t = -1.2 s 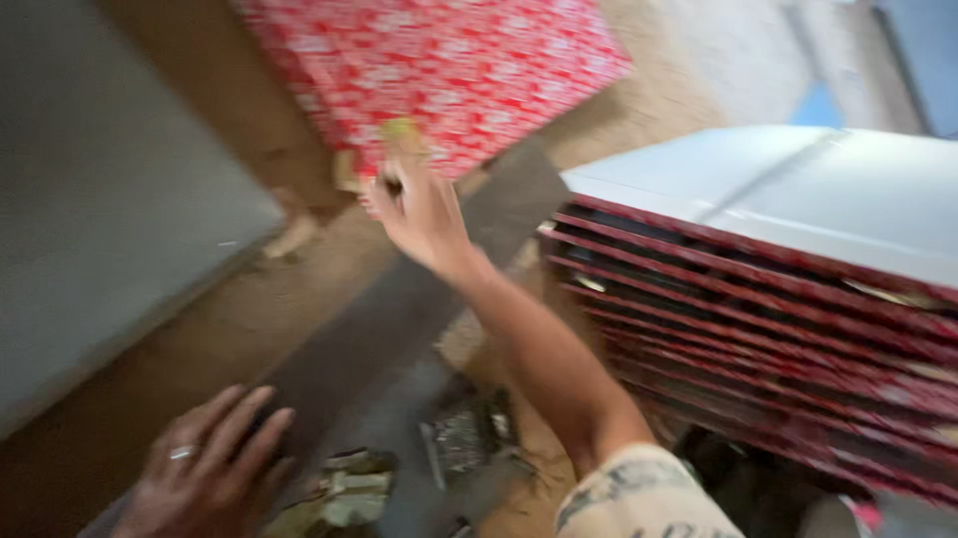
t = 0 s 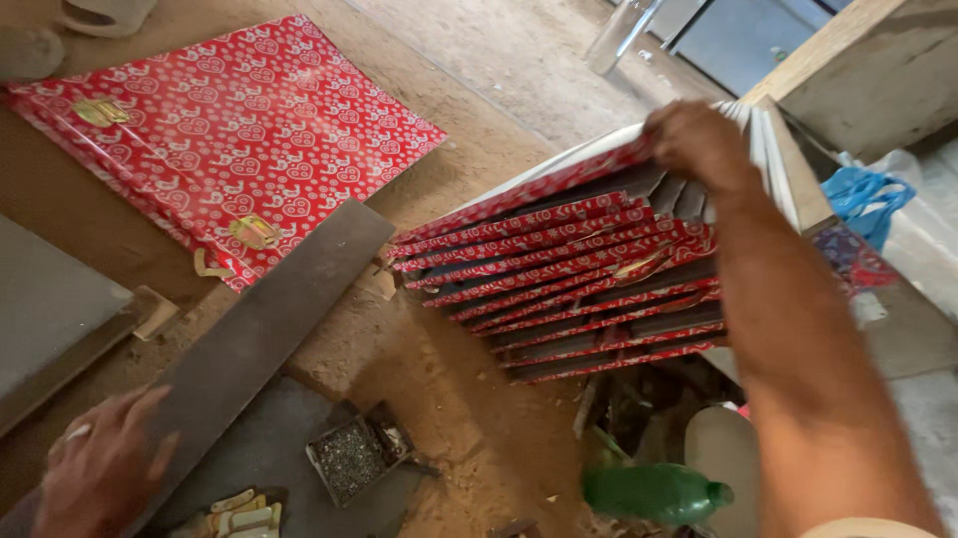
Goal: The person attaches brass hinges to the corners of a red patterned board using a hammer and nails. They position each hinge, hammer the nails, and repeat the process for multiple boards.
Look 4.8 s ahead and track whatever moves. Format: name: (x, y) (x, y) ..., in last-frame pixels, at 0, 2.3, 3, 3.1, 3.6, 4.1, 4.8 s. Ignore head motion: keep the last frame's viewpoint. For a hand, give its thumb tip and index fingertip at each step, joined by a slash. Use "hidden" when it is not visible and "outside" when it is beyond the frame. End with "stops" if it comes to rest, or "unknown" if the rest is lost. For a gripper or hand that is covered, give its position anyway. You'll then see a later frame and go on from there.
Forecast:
red patterned board: (546, 182) (280, 133) outside outside outside outside outside
left hand: (191, 428)/(172, 367) outside/(13, 48) outside outside outside outside outside
right hand: (663, 147)/(644, 138) (299, 254)/(320, 190) outside outside outside (312, 484)/(310, 467) (341, 450)/(341, 440)

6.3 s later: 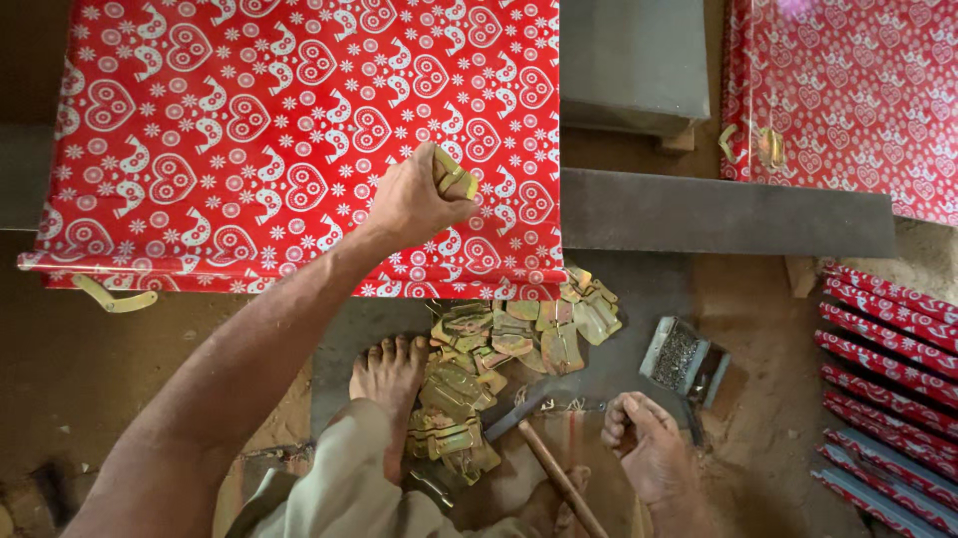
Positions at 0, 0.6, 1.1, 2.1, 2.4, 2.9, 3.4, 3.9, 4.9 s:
red patterned board: (307, 142) (307, 142) (307, 142) (307, 142) (307, 142) (324, 175) (361, 158) (363, 157) (323, 176)
brass hinge: (455, 178) (470, 183) (491, 225) (488, 227) (490, 227) (488, 225) (519, 150) (526, 129) (487, 211)
hammer with wooden handle: (554, 466) (554, 466) (554, 466) (554, 466) (554, 466) (554, 466) (554, 466) (554, 466) (554, 398)
left hand: (475, 212)/(445, 180) (479, 209)/(454, 180) (482, 256)/(488, 206) (476, 257)/(477, 217) (484, 249)/(480, 199) (465, 317)/(486, 245) (459, 233)/(503, 177) (456, 226)/(510, 158) (474, 261)/(470, 239)
right hand: (631, 404)/(624, 408) (638, 429)/(628, 434) (635, 461)/(630, 461) (592, 446)/(587, 450) (588, 447)/(582, 448) (579, 441)/(570, 429) (542, 323)/(540, 333) (509, 227)/(525, 205) (589, 424)/(592, 448)

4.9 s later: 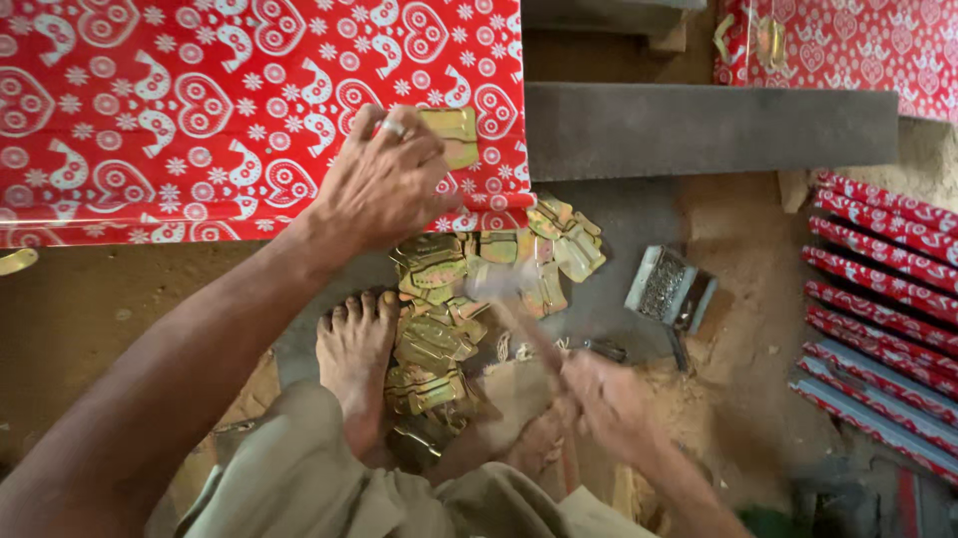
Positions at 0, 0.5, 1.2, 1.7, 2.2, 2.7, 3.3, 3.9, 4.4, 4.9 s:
brass hinge: (446, 138) (431, 135) (436, 138) (433, 138) (431, 141) (436, 140) (433, 141) (429, 142) (425, 137) (429, 133)
hammer with wooden handle: (536, 341) (529, 184) (521, 187) (561, 176) (515, 193) (530, 180) (512, 197) (564, 190) (518, 210) (522, 216)
left hand: (436, 199)/(430, 173) (443, 168)/(439, 158) (443, 166)/(444, 155) (446, 168)/(443, 159) (447, 165)/(446, 154) (449, 163)/(453, 150) (452, 167)/(450, 154) (454, 155)/(456, 146) (457, 161)/(458, 148) (455, 147)/(462, 144)
right hand: (572, 366)/(576, 388) (548, 248)/(561, 243) (542, 251)/(562, 247) (560, 240)/(577, 236) (545, 242)/(565, 246) (546, 247)/(565, 247) (539, 248)/(561, 251) (545, 232)/(553, 242) (540, 231)/(545, 234) (535, 265)/(543, 267)

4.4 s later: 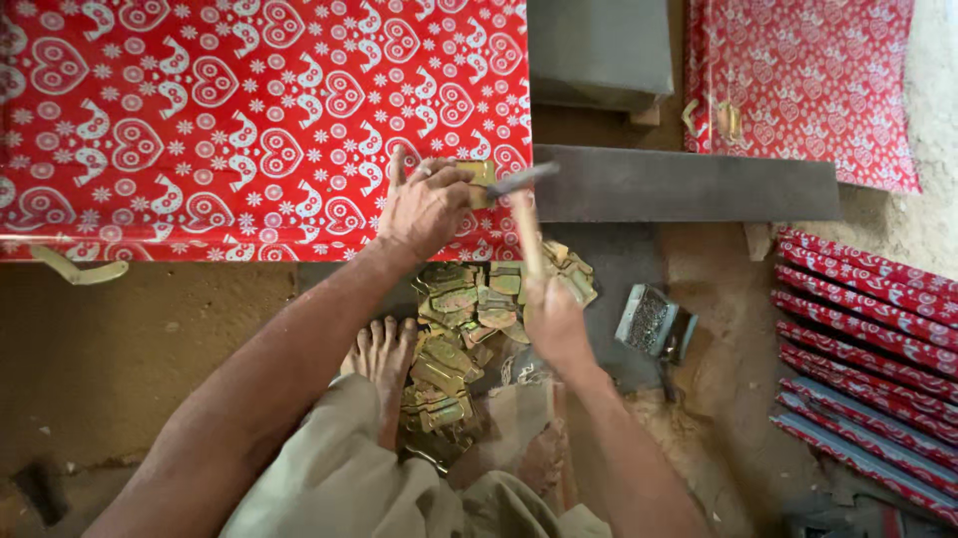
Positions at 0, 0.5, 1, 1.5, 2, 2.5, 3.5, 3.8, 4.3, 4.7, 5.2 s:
red patterned board: (263, 127) (263, 127) (263, 127) (263, 127) (263, 127) (297, 143) (303, 161) (310, 180) stops
hammer with wooden handle: (530, 239) (530, 248) (547, 424) (547, 424) (547, 424) (547, 424) (543, 427) (549, 409) (534, 249) (531, 227) (515, 232)
left hand: (473, 207)/(474, 197) (473, 196)/(478, 194) (440, 209)/(434, 181) (440, 209)/(433, 183) (446, 206)/(437, 181) (411, 237)/(433, 196) (421, 258)/(446, 221) (420, 258)/(444, 220) (469, 271)/(462, 179) stops
right hand: (543, 264)/(546, 268) (537, 296)/(542, 299) (564, 440)/(564, 433) (545, 428)/(537, 419) (523, 414)/(514, 407) (486, 349)/(484, 343) (538, 445)/(563, 438) (558, 434)/(574, 432) (551, 302)/(560, 294) (542, 275)/(552, 272) (536, 281)/(547, 277)

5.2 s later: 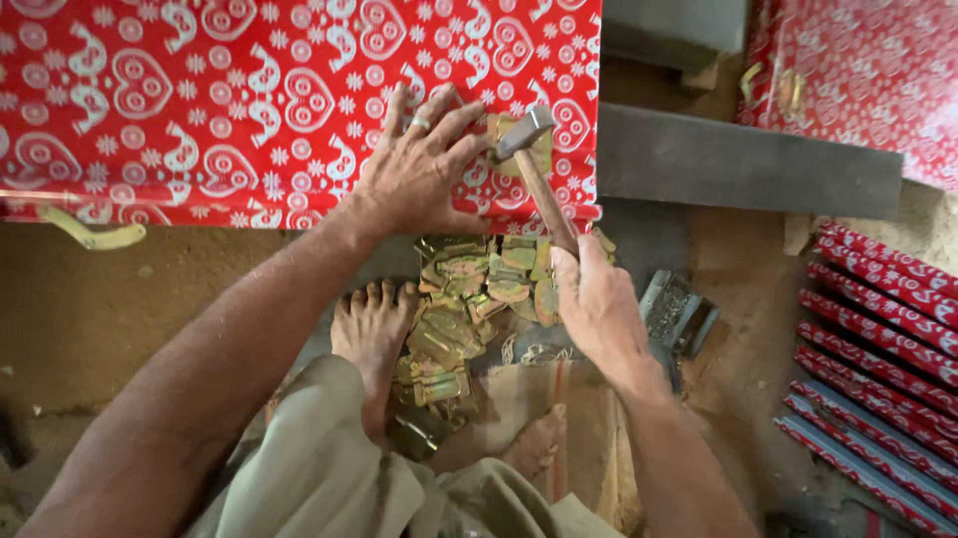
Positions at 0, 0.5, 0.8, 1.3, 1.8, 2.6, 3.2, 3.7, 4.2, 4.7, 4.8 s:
red patterned board: (299, 108) (299, 108) (299, 108) (299, 108) (299, 108) (299, 108) (299, 108) (299, 108) (299, 108) (337, 84) (349, 93)
hammer with wooden handle: (546, 200) (633, 188) (948, 150) (655, 200) (559, 200) (584, 219) (638, 155) (607, 242) (548, 418) stops
left hand: (484, 234)/(485, 135) (487, 234)/(488, 132) (486, 239)/(489, 132) (487, 235)/(488, 134) (487, 235)/(493, 135) (487, 232)/(492, 127) (487, 232)/(484, 110) (494, 226)/(485, 113) (508, 143)/(507, 116) (487, 219)/(527, 177) (487, 206)/(540, 172)
right hand: (559, 256)/(571, 252) (620, 235)/(617, 246) outside (651, 258)/(643, 268) (572, 261)/(586, 260) (584, 260)/(566, 289) (627, 248)/(628, 260) (584, 302)/(583, 316) (582, 419)/(565, 411) (556, 364)/(542, 360) (559, 344)/(544, 335)

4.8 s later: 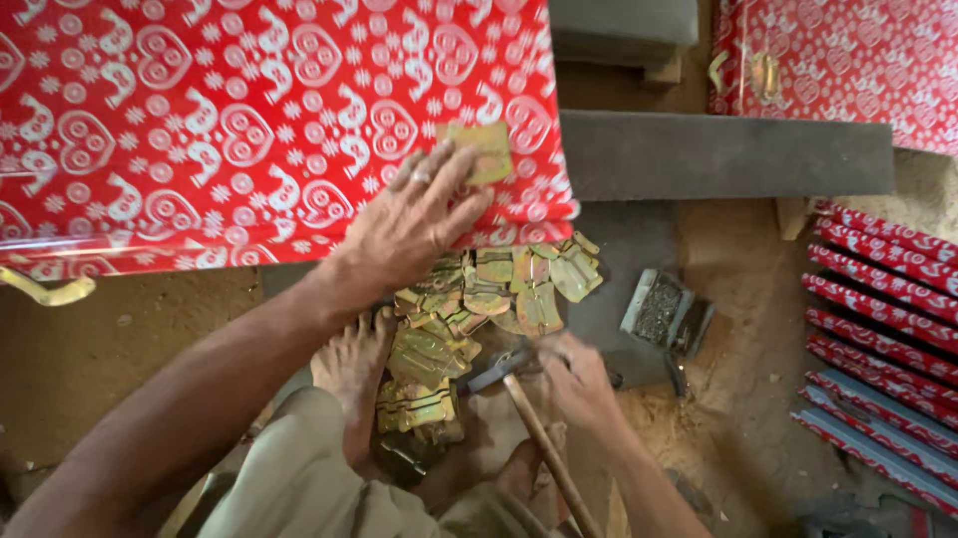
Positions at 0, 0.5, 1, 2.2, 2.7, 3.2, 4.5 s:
red patterned board: (277, 127) (315, 94) (226, 143) (197, 138) stops
hammer with wooden handle: (539, 433) (539, 433) (539, 433) (544, 197) (564, 203) (523, 206) (517, 219)
left hand: (447, 221)/(494, 182) (442, 177)/(520, 49) (426, 261)/(460, 225) (476, 265)/(448, 181) (475, 262)/(446, 176) (471, 256)/(446, 174) (467, 243)/(432, 170)
right hand: (545, 353)/(530, 346) (470, 175)/(482, 164) (550, 374)/(558, 372) (556, 250)/(566, 251) (558, 251)/(571, 253) (542, 256)/(564, 264) (532, 247)/(552, 259)

